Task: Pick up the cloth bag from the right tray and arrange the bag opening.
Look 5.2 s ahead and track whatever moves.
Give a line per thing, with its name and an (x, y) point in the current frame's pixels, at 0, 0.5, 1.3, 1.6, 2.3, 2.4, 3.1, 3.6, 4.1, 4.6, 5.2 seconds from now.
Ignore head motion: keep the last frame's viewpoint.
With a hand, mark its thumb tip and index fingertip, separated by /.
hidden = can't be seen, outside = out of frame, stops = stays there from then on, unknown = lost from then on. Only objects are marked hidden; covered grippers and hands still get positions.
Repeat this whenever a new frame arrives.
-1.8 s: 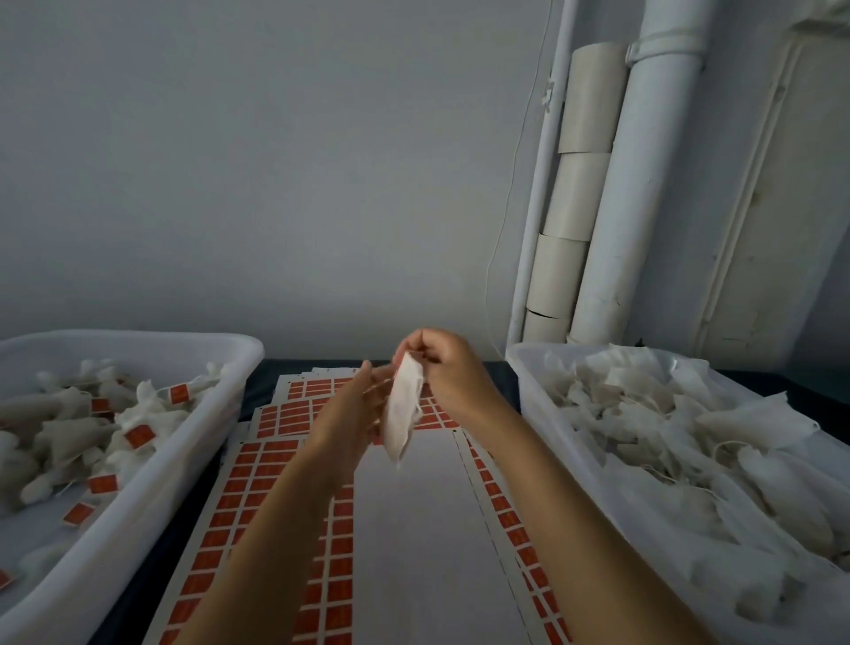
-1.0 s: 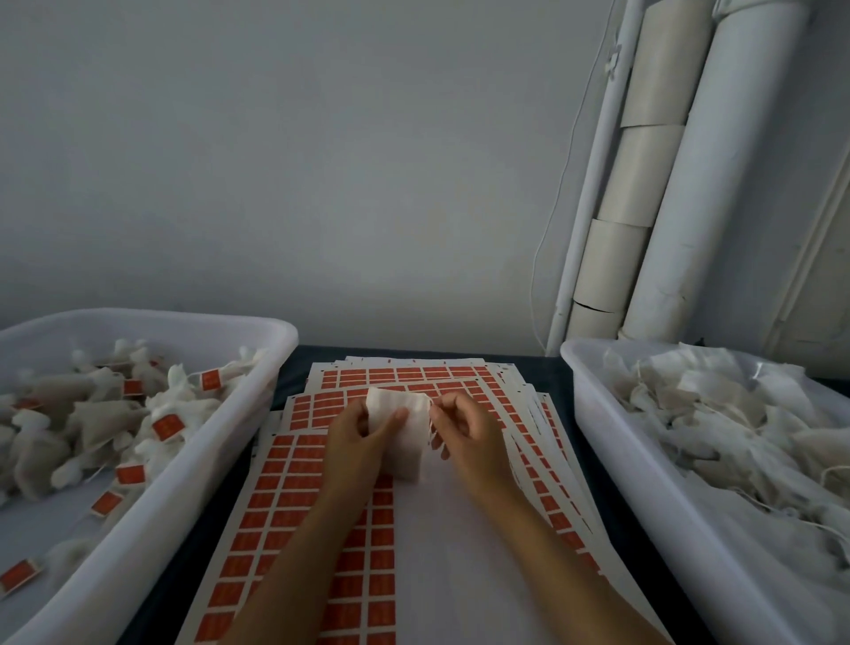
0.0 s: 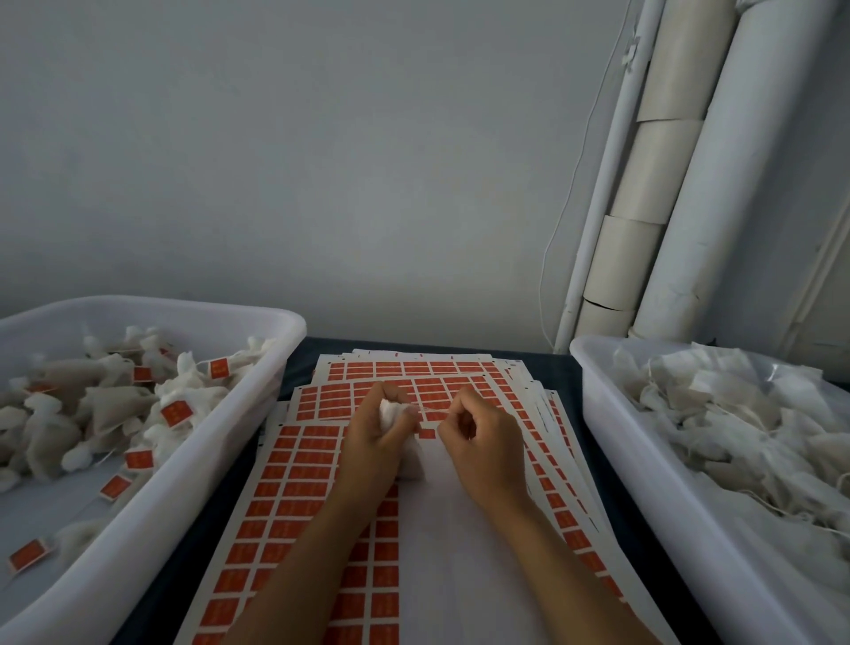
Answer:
small white drawstring cloth bag: (405, 444) (400, 444) (406, 452) (418, 450) (407, 447) (411, 451) (419, 449) (419, 449) (425, 467) (409, 469) (409, 474)
left hand: (414, 402)/(412, 402) (413, 402)/(410, 419) (413, 414)/(436, 408) (419, 417)/(417, 434) (412, 418)/(394, 411) (416, 424)/(398, 401) (427, 424)/(418, 398) (425, 418)/(414, 396) (420, 427)/(417, 412) (411, 426)/(412, 415) (416, 426)/(423, 424)
right hand: (441, 408)/(445, 427) (461, 404)/(459, 422) (413, 429)/(411, 412) (433, 417)/(433, 426) (410, 427)/(410, 429) (411, 424)/(412, 425) (422, 418)/(424, 422) (422, 406)/(424, 386) (427, 415)/(422, 420) (426, 418)/(416, 412) (418, 430)/(421, 428)

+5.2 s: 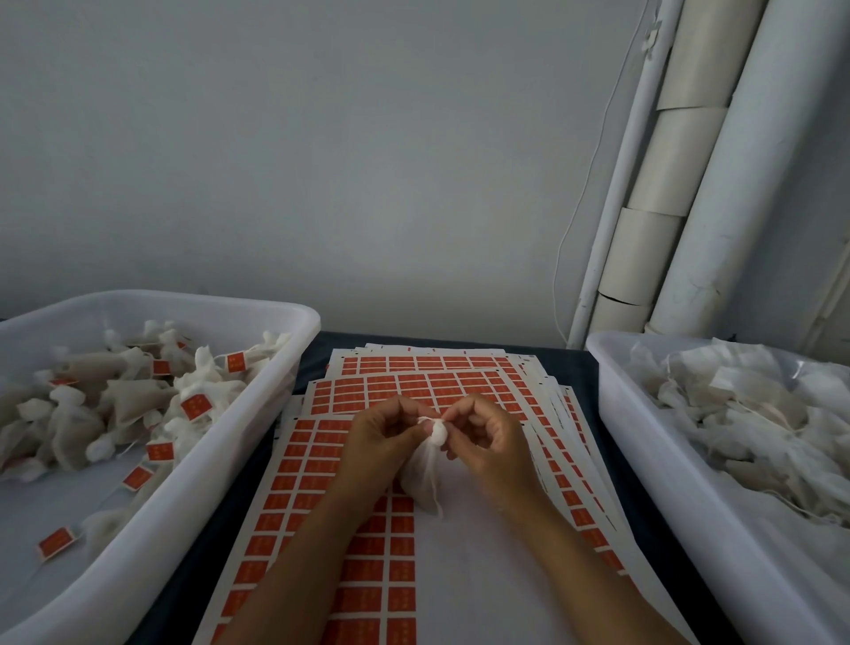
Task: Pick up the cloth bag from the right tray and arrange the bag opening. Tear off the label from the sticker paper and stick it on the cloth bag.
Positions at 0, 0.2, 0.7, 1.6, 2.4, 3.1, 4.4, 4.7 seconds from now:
small white drawstring cloth bag: (425, 468) (428, 462) (426, 464) (429, 461) (415, 450) (411, 449) (394, 448) (393, 448)
left hand: (432, 421)/(439, 418) (433, 415)/(440, 418) (435, 423)/(444, 422) (437, 415)/(445, 417) (427, 407)/(431, 411) (418, 399)/(431, 416) (400, 396)/(405, 425) (397, 396)/(403, 424)
right hand: (434, 424)/(437, 422) (442, 415)/(443, 418) (450, 413)/(436, 414) (446, 415)/(436, 412) (444, 408)/(432, 407) (438, 421)/(438, 422) (451, 417)/(453, 408) (445, 424)/(442, 416)

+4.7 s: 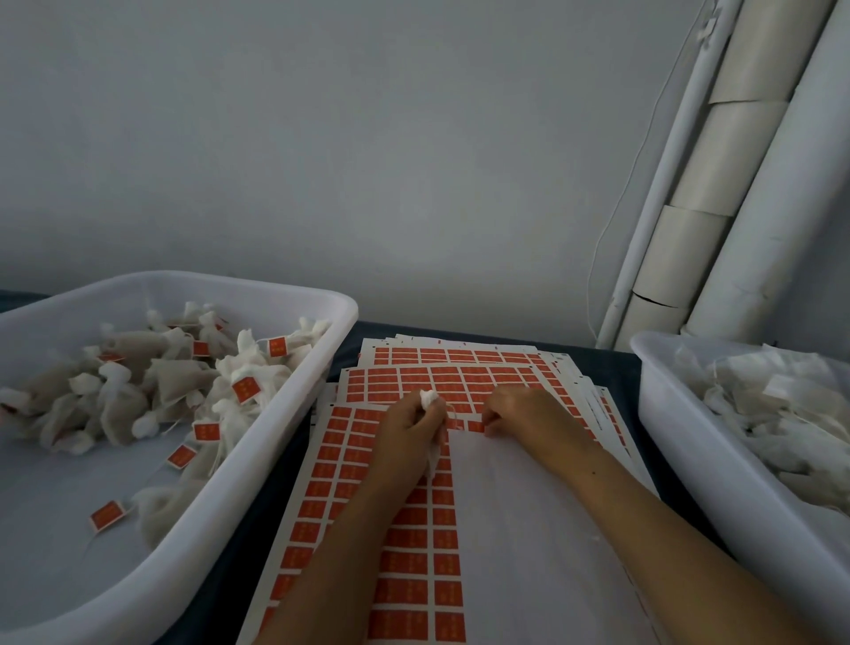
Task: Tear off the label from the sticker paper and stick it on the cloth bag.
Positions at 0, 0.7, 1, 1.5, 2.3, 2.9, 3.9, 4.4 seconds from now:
small white drawstring cloth bag: (433, 442) (435, 443) (435, 445) (434, 446) (422, 445) (431, 467) (449, 487) (459, 489)
red sticker label: (466, 426) (466, 427) (466, 426) (466, 426) (474, 413) (488, 368) (518, 389) (478, 419)
left hand: (437, 390)/(443, 418) (437, 392)/(445, 421) (438, 392)/(446, 421) (435, 392)/(446, 418) (430, 388)/(435, 396) (442, 387)/(465, 393) (470, 416)/(481, 403) (471, 426)/(483, 396)
right hand: (481, 421)/(477, 412) (478, 426)/(467, 411) (477, 423)/(465, 403) (494, 452)/(478, 426) (466, 409)/(467, 400) (495, 357)/(504, 351) (539, 390)/(533, 376) (491, 407)/(495, 403)

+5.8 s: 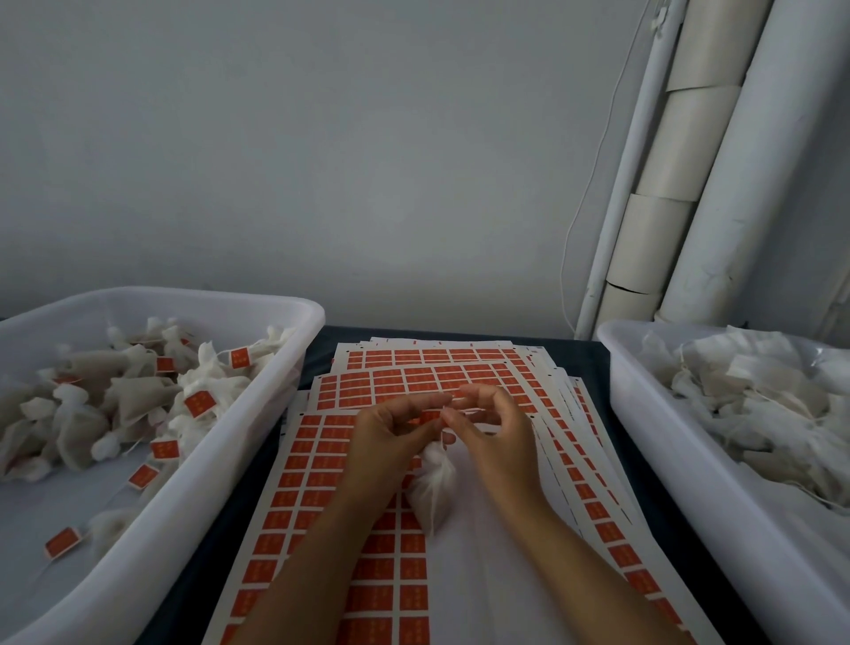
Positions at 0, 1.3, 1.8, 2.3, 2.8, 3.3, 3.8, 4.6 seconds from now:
small white drawstring cloth bag: (433, 487) (445, 500) (440, 494) (443, 493) (442, 492) (447, 491) (437, 477) (439, 486)
red sticker label: (442, 412) (463, 420) (462, 422) (458, 415) (455, 420) (454, 419) (441, 406) (456, 421)
left hand: (442, 419)/(451, 396) (453, 418)/(473, 446) (451, 413)/(460, 441) (447, 424)/(457, 439) (446, 429)/(456, 437) (455, 430)/(457, 440) (431, 412)/(448, 420) (442, 408)/(460, 434)
right hand: (446, 402)/(461, 386) (453, 400)/(461, 397) (469, 405)/(471, 371) (461, 408)/(458, 407) (457, 413)/(457, 415) (453, 414)/(459, 415) (434, 401)/(448, 374) (462, 403)/(453, 427)

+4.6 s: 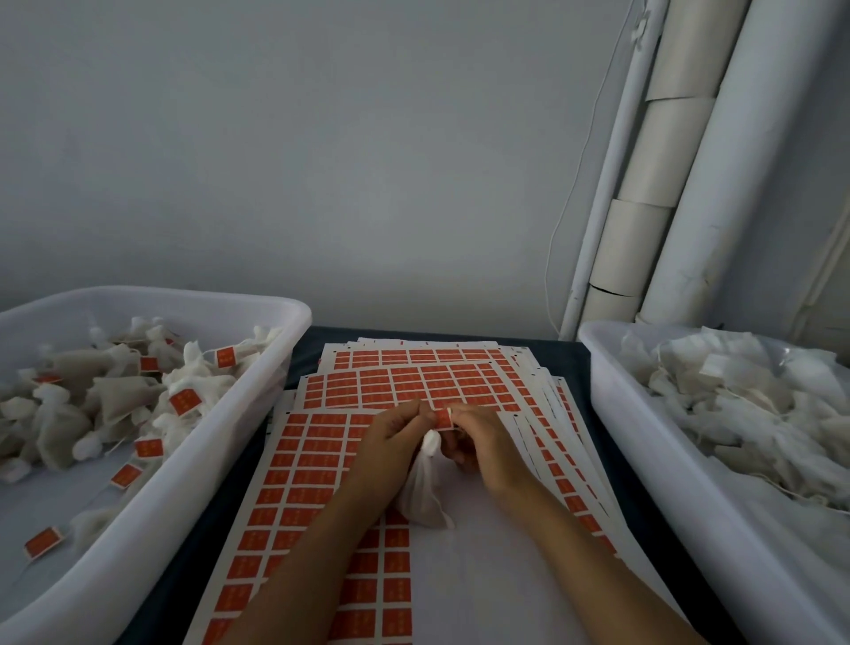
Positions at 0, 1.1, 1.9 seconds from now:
small white drawstring cloth bag: (425, 483) (390, 398) (153, 392)
left hand: (428, 407)/(445, 432) (399, 423)/(387, 412) (136, 421)/(119, 414)
right hand: (448, 401)/(438, 425) (393, 418)/(409, 392) (165, 394)/(175, 394)

